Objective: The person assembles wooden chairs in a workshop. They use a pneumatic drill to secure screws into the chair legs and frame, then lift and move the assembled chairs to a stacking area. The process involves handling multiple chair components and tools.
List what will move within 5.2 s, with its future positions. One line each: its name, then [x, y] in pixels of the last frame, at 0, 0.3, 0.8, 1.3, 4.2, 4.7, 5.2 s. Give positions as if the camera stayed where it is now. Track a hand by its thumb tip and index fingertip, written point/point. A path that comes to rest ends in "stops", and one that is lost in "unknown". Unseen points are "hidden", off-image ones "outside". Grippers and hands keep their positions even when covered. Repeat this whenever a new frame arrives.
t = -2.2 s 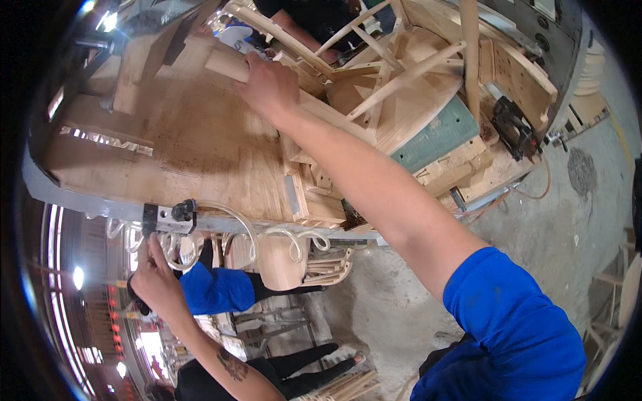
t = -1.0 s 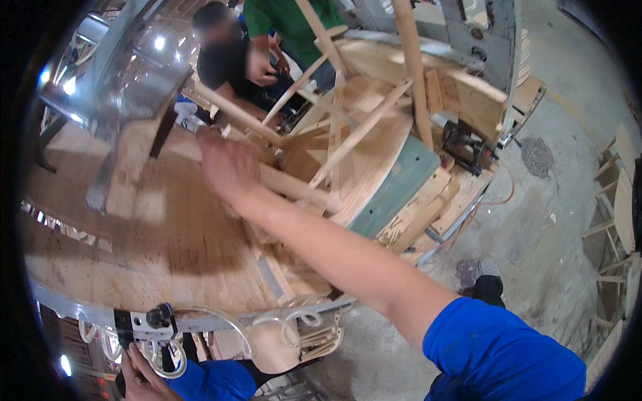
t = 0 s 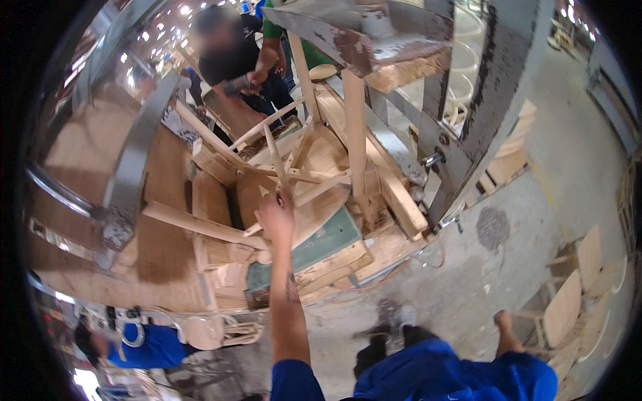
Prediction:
hammer with tape-wrapped handle: hidden hidden hidden hidden hidden [376, 354] [295, 336]
left hand: [286, 189]/[280, 194] [289, 180]/[286, 194] [287, 183]/[286, 196] [283, 191]/[281, 209] [350, 259]/[345, 263] [382, 353]/[386, 362] [267, 337]/[282, 332]
right hand: [490, 315]/[492, 317] [455, 246]/[452, 241] [456, 240]/[451, 233] [443, 343]/[441, 341] [547, 34]/[536, 32] [535, 36]/[525, 38] [540, 53]/[526, 50]

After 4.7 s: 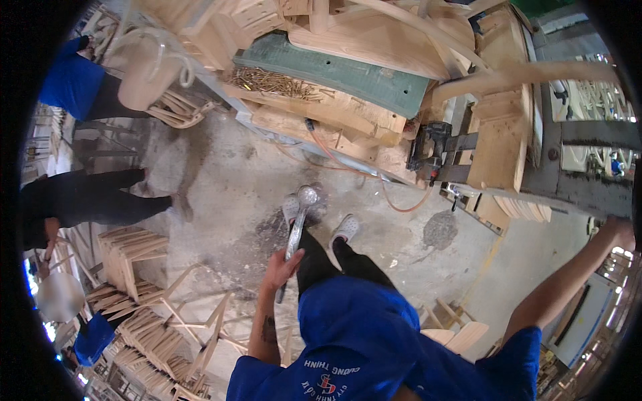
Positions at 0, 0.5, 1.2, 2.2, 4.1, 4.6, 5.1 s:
hammer with tape-wrapped handle: [295, 239] [247, 136] [193, 28] [508, 94] [277, 158] [281, 160] [288, 153]
left hand: [304, 243]/[297, 256] [216, 118]/[245, 128] outside [537, 31]/[536, 66] [301, 120]/[290, 122] [306, 121]/[293, 118] [313, 115]/[299, 109]

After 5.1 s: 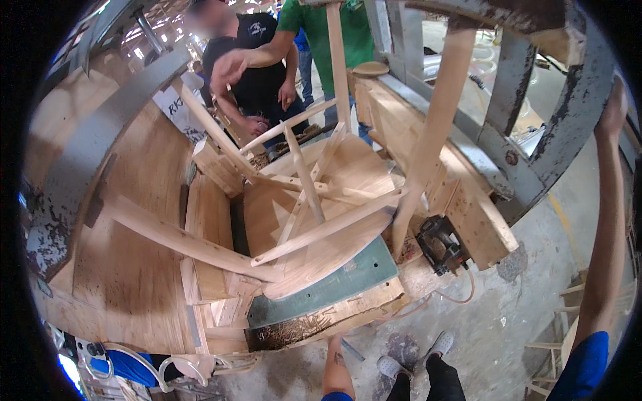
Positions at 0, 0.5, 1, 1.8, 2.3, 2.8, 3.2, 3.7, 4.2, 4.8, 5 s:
hammer with tape-wrapped handle: [348, 347] [336, 353] stops
left hand: [341, 313]/[328, 315] [335, 323]/[321, 327] [354, 340]/[347, 345] [369, 363]/[366, 367] [334, 366]/[333, 370] unknown

